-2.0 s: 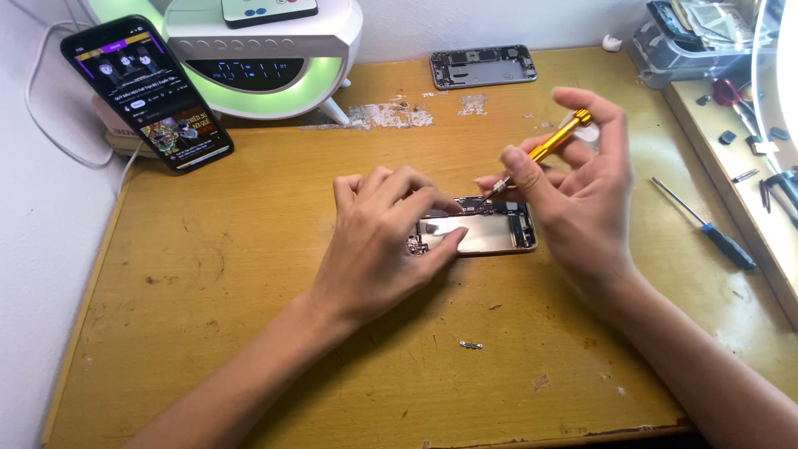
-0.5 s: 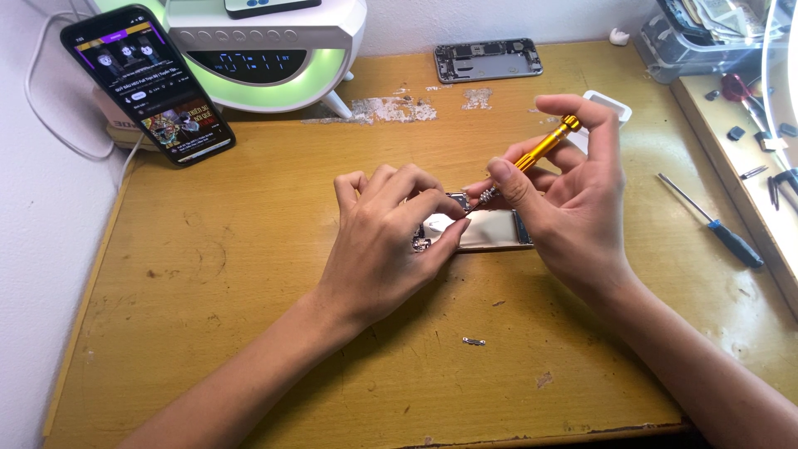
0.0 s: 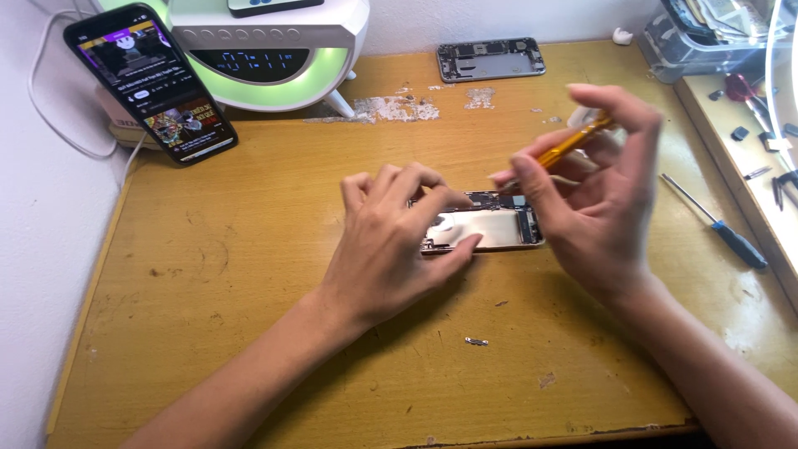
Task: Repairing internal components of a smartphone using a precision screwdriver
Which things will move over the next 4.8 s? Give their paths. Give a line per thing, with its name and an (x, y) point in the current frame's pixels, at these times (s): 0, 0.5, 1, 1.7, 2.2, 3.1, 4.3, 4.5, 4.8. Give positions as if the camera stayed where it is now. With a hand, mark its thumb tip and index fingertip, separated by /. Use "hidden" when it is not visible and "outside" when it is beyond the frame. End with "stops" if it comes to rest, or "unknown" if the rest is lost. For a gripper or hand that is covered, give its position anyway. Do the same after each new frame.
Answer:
gold precision screwdriver: (555, 155) (575, 170) (575, 170) (570, 171) (570, 171) (567, 172) (559, 164) stops
left hand: (477, 242)/(465, 213) (514, 274)/(531, 226) stops
right hand: (518, 159)/(575, 105) (540, 177)/(589, 130) (539, 175)/(586, 129) (536, 177)/(580, 129) (535, 176)/(581, 130) (537, 178)/(571, 133) (532, 178)/(547, 126) (546, 177)/(549, 118) (538, 173)/(547, 117)

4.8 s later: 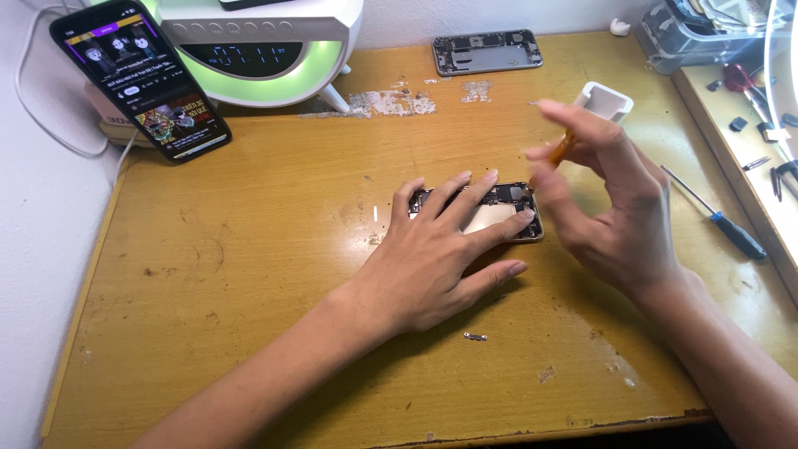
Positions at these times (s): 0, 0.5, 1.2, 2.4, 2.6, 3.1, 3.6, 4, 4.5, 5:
gold precision screwdriver: (555, 157) (558, 160) (557, 151) (547, 124) (587, 115) (551, 124) (574, 114) (577, 115) (576, 116) (575, 123)
left hand: (518, 271)/(530, 219) (519, 269)/(529, 219) (518, 269)/(530, 213) (523, 260)/(530, 208) (483, 217)/(473, 199) (483, 187)/(469, 165) (496, 173)/(479, 165) (492, 167)/(483, 167) (491, 167)/(474, 164) (512, 171)/(493, 162)
right hand: (535, 166)/(544, 109) (529, 169)/(544, 126) (529, 170)/(568, 90) (518, 131)/(567, 63) (559, 115)/(617, 55) (515, 133)/(566, 85) (538, 116)/(597, 70) (544, 118)/(593, 71) stops

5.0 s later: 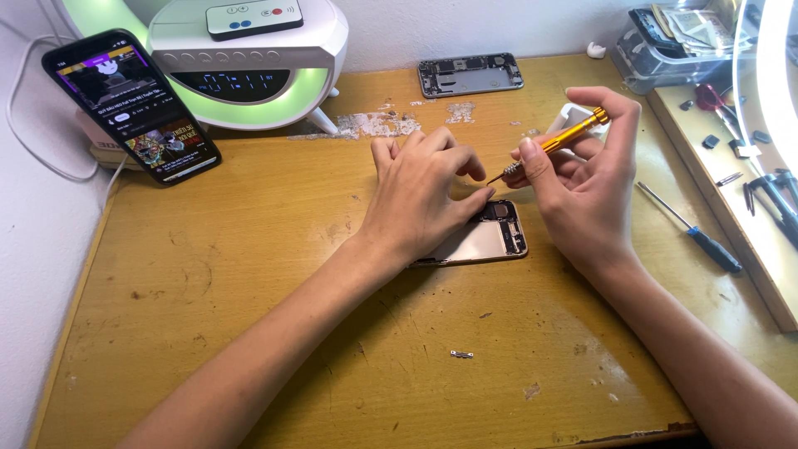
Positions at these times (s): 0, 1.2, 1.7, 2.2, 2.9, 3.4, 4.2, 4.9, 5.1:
gold precision screwdriver: (551, 146) (550, 150) (565, 218) (559, 221) (553, 224) (544, 227) (552, 204) (504, 146) (502, 147)
left hand: (494, 191)/(476, 182) (500, 198)/(480, 178) (493, 279)/(494, 242) (505, 285)/(513, 242) (500, 274)/(499, 253) (492, 260)/(502, 248) (488, 262)/(491, 223) (481, 233)/(454, 214) (453, 214)/(436, 208)
right hand: (523, 144)/(569, 102) (521, 149)/(568, 107) (538, 222)/(591, 168) (528, 230)/(571, 177) (543, 227)/(558, 169) (530, 226)/(542, 173) (524, 225)/(572, 144) (480, 156)/(512, 100) (478, 159)/(508, 102)

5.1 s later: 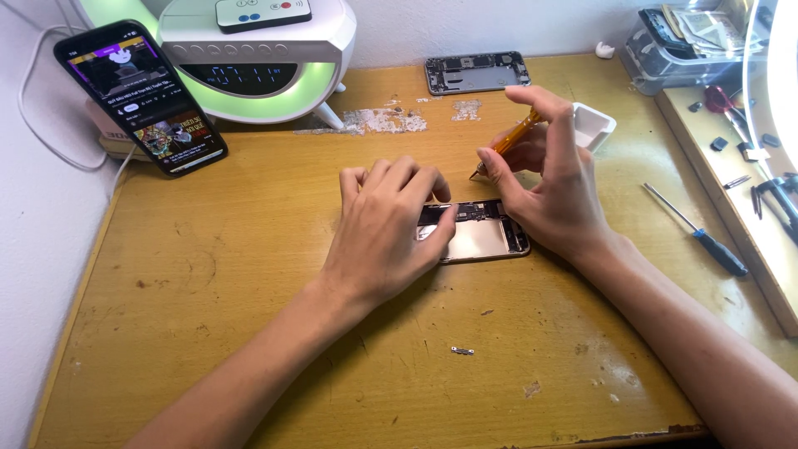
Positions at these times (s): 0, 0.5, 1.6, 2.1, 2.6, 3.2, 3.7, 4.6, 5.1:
gold precision screwdriver: (506, 143) (520, 161) (517, 165) (517, 166) (515, 168) (525, 162) (519, 166) (531, 145) (529, 146)
left hand: (456, 209)/(439, 203) (468, 215)/(448, 206) (460, 209)/(449, 207) (461, 210)/(448, 208) (462, 209)/(449, 207) (474, 228)/(454, 209) (487, 250)/(474, 223) (510, 271)/(502, 217) (520, 266)/(512, 228)
right hand: (482, 156)/(513, 98) (494, 168)/(539, 108) (486, 175)/(531, 115) (486, 177)/(530, 118) (486, 179)/(528, 119) (502, 164)/(532, 107) (497, 168)/(519, 116) (517, 131)/(551, 102) (517, 132)/(550, 102)

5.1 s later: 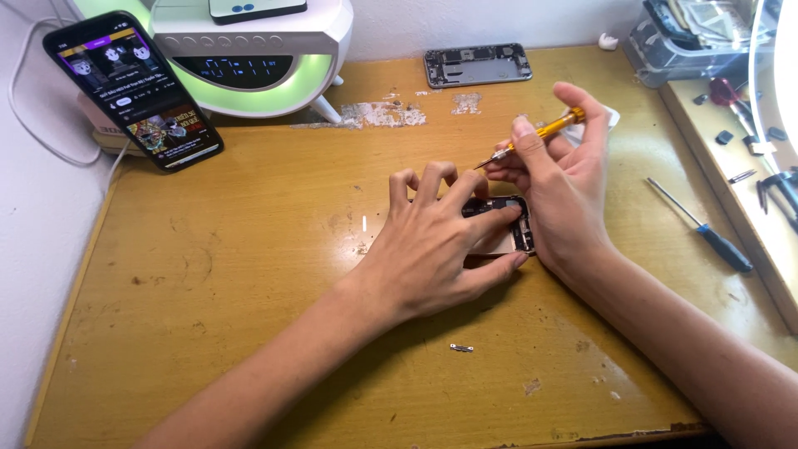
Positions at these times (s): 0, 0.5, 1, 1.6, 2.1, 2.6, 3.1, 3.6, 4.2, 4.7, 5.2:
gold precision screwdriver: (532, 138) (539, 148) (522, 157) (513, 157) (517, 152) (521, 154) (512, 156) (512, 155) (512, 146) (526, 149) (517, 157)
left hand: (522, 262)/(514, 223) (480, 256)/(451, 217) (477, 257)/(453, 214) (479, 257)/(462, 202) (478, 259)/(477, 197) (481, 257)/(476, 197) (481, 256)/(481, 195) (478, 258)/(473, 196) (478, 257)/(472, 196) (478, 222)/(458, 194) (467, 208)/(450, 203)
right hand: (520, 124)/(555, 93) (513, 149)/(557, 90) (497, 163)/(529, 108) (513, 160)/(510, 103) (496, 165)/(518, 97) (499, 165)/(526, 100) (502, 162)/(508, 98) (493, 170)/(508, 104) (489, 163)/(519, 101) (498, 160)/(543, 94) (489, 169)/(529, 104)

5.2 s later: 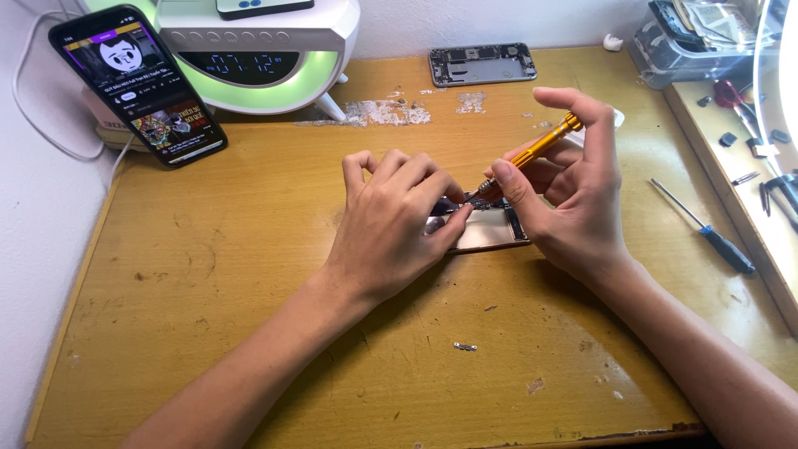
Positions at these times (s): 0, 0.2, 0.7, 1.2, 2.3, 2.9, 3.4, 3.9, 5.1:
gold precision screwdriver: (522, 158) (522, 158) (522, 163) (518, 165) (529, 159) (525, 163) (520, 160) (520, 162) (433, 143)
left hand: (471, 209)/(454, 204) (468, 207)/(454, 201) (464, 206)/(450, 203) (460, 204)/(448, 203) (466, 215)/(458, 207) (463, 214)/(455, 206) (457, 209)/(451, 209) (456, 208)/(450, 209) (352, 183)/(356, 174)
right hand: (494, 170)/(535, 105) (493, 170)/(536, 104) (489, 179)/(535, 114) (487, 181)/(529, 120) (507, 167)/(531, 109) (503, 170)/(520, 118) (508, 161)/(504, 109) (502, 159)/(501, 125) (407, 155)/(431, 109)

